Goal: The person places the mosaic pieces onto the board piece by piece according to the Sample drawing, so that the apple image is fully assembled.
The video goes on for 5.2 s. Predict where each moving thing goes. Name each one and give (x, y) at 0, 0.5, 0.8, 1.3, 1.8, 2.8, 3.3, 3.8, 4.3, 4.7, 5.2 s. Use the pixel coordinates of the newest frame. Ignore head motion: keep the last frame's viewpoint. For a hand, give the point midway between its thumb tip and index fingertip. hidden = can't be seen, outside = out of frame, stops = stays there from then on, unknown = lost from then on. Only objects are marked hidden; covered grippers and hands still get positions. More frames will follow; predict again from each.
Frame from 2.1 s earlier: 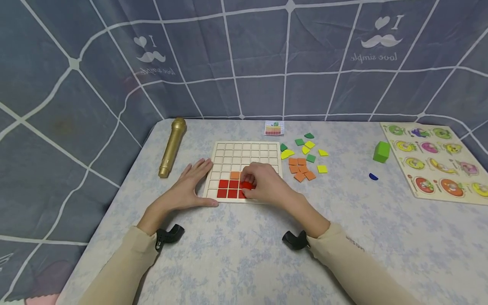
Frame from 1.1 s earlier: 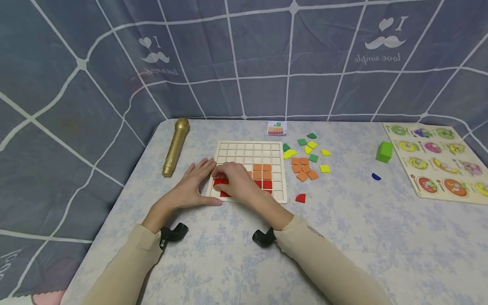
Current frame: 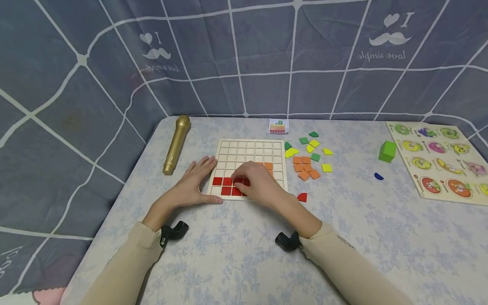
red quarter-circle tile: (303, 197) (303, 197) (303, 197) (302, 200) (300, 195) (295, 191) (285, 185) (242, 181) (221, 189) (218, 191) (217, 189)
right hand: (231, 182) (274, 179) (290, 188) (297, 195) (295, 197) (291, 195) (283, 183) (240, 178) (218, 184) (212, 187) (211, 190)

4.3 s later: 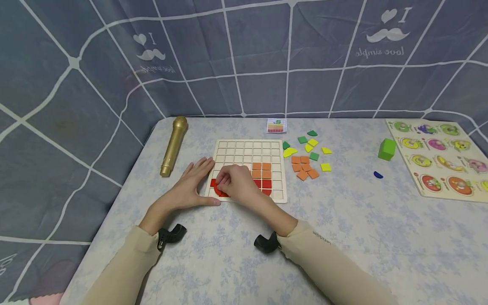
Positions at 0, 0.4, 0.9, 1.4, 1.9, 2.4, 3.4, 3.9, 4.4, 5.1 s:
orange square tile: (296, 159) (296, 159) (296, 159) (296, 159) (296, 159) (296, 159) (292, 158) (263, 160) (247, 166) (246, 167)
right hand: (215, 185) (210, 189) (208, 192) (213, 187) (241, 163) (288, 151) (290, 156) (263, 157) (246, 164) (245, 164)

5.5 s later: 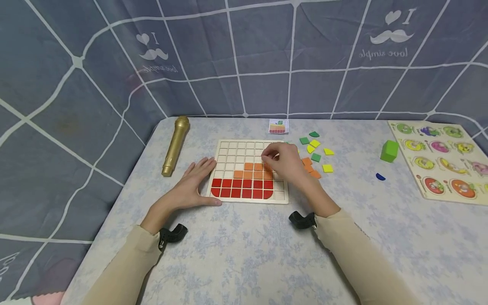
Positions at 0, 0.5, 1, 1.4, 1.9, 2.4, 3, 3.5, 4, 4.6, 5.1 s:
orange square tile: (307, 162) (306, 161) (306, 161) (302, 162) (301, 162) (279, 158) (240, 162) (238, 166) stops
right hand: (260, 157) (298, 154) (301, 162) (300, 163) (301, 161) (280, 154) (240, 159) (237, 164) (236, 166) (266, 164) (290, 169)

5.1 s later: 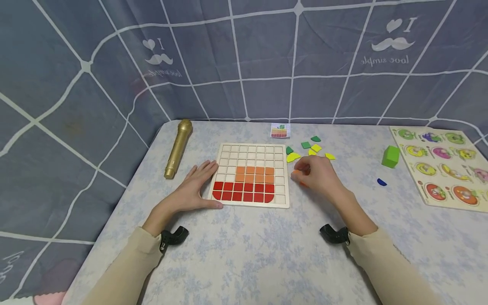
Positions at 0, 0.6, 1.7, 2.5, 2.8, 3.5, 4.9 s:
orange square tile: (297, 174) (296, 173) (293, 171) (276, 170) (251, 169) (232, 170) (230, 169)
right hand: (291, 172) (293, 173) (290, 172) (271, 171) (246, 170) (226, 170) (298, 176)

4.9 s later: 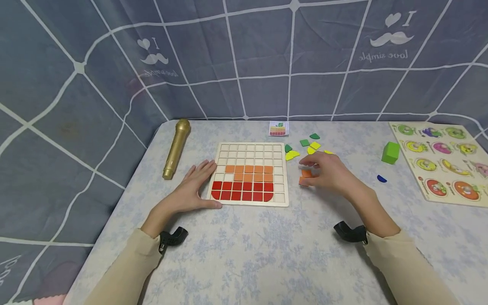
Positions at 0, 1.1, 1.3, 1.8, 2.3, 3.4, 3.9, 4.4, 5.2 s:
orange square tile: (306, 174) (302, 176) (302, 173) (255, 171) (231, 178) stops
orange square tile: (303, 182) (303, 182) (303, 182) (303, 182) (303, 182) (303, 182) (303, 182) (297, 180) (252, 170)
right hand: (298, 175) (301, 177) (298, 176) (253, 173) (227, 178) (264, 174) (293, 181) (296, 181) (250, 173)

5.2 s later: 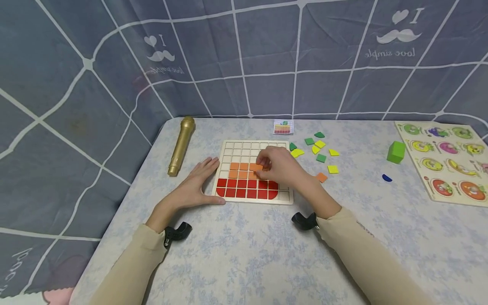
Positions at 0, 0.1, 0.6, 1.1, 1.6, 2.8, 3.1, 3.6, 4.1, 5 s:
orange square tile: (258, 168) (249, 168) (226, 172) stops
orange square tile: (322, 178) (322, 178) (322, 178) (322, 178) (322, 178) hidden hidden (321, 173) (299, 172) (235, 164)
right hand: (255, 170) (247, 170) (223, 174) (221, 176) (243, 166) (297, 168) (311, 173) (314, 175) (294, 173) (229, 164)

